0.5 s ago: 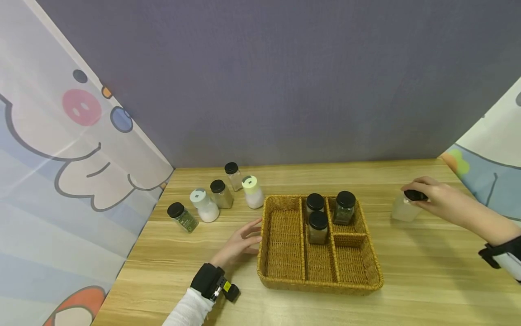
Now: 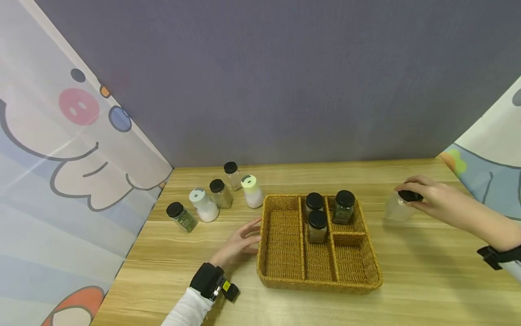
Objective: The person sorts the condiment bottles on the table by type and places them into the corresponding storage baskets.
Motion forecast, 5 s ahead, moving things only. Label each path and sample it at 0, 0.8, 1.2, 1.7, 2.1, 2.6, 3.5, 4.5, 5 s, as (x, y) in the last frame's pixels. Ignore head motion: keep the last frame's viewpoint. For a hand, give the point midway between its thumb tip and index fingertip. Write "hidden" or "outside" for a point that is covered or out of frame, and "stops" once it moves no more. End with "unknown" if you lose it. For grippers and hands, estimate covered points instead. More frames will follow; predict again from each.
black-lidded jar of pale powder: (402, 206) (391, 212) (385, 217) (378, 221) (372, 225) (367, 231) (360, 238) (354, 243) (353, 245)
right hand: (410, 201) (398, 207) (390, 213) (384, 219) (376, 226) (372, 233) (363, 241) (354, 245) (352, 247)

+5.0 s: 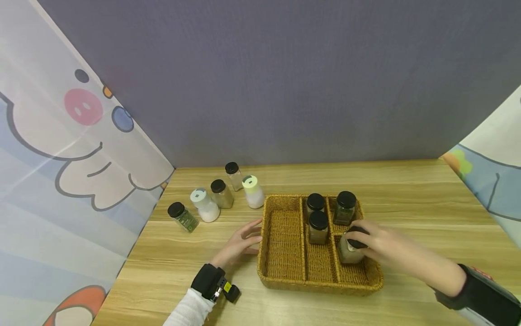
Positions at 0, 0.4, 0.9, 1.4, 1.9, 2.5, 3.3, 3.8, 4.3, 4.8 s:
right hand: (353, 248) (351, 250) (351, 250) (347, 252) (347, 252) (348, 253) (365, 226) (383, 211) (381, 223) (379, 232)

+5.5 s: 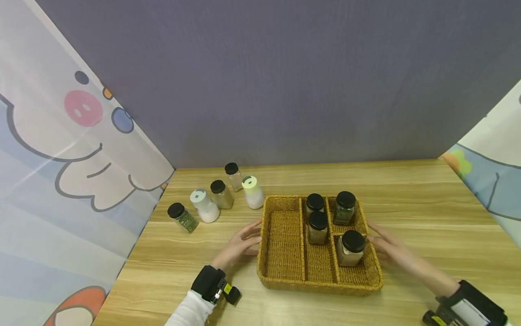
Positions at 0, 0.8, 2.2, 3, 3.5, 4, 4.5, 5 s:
left hand: (260, 234) (259, 233) (206, 198) (201, 193) (200, 195) stops

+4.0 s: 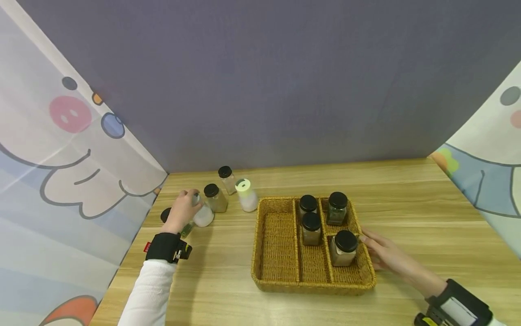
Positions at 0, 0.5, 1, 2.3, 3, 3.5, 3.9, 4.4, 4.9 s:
white shaker with light blue lid: (200, 210) (201, 210) (200, 211) (203, 208) (218, 207) (234, 205) (248, 202) (266, 203) (272, 205)
left hand: (195, 199) (196, 200) (195, 202) (199, 197) (217, 197) (234, 195) (251, 192) (270, 193) (279, 198)

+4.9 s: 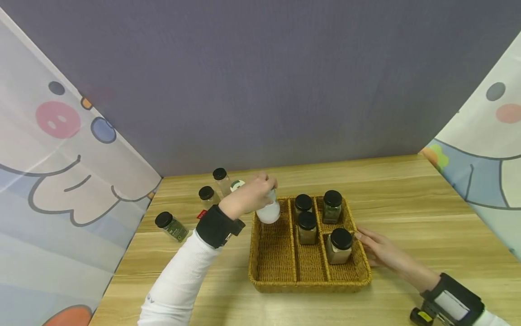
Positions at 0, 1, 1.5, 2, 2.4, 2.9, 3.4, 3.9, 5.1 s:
white shaker with light blue lid: (268, 206) (272, 211) stops
left hand: (274, 198) (279, 206) (279, 208) (279, 209) (280, 209) (280, 209) (280, 210) (281, 204) (240, 188)

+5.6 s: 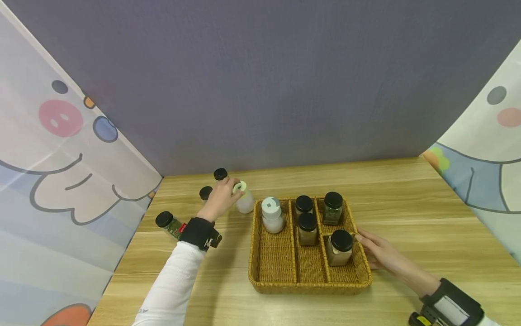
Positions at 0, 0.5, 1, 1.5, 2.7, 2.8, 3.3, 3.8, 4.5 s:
white shaker with yellow lid: (243, 197) (243, 198) (243, 197) (243, 198) (243, 191) (243, 191) (245, 190) (247, 199) (251, 214)
left hand: (240, 188) (243, 188) (244, 189) (246, 191) (246, 185) (246, 185) (248, 185) (249, 193) (252, 210)

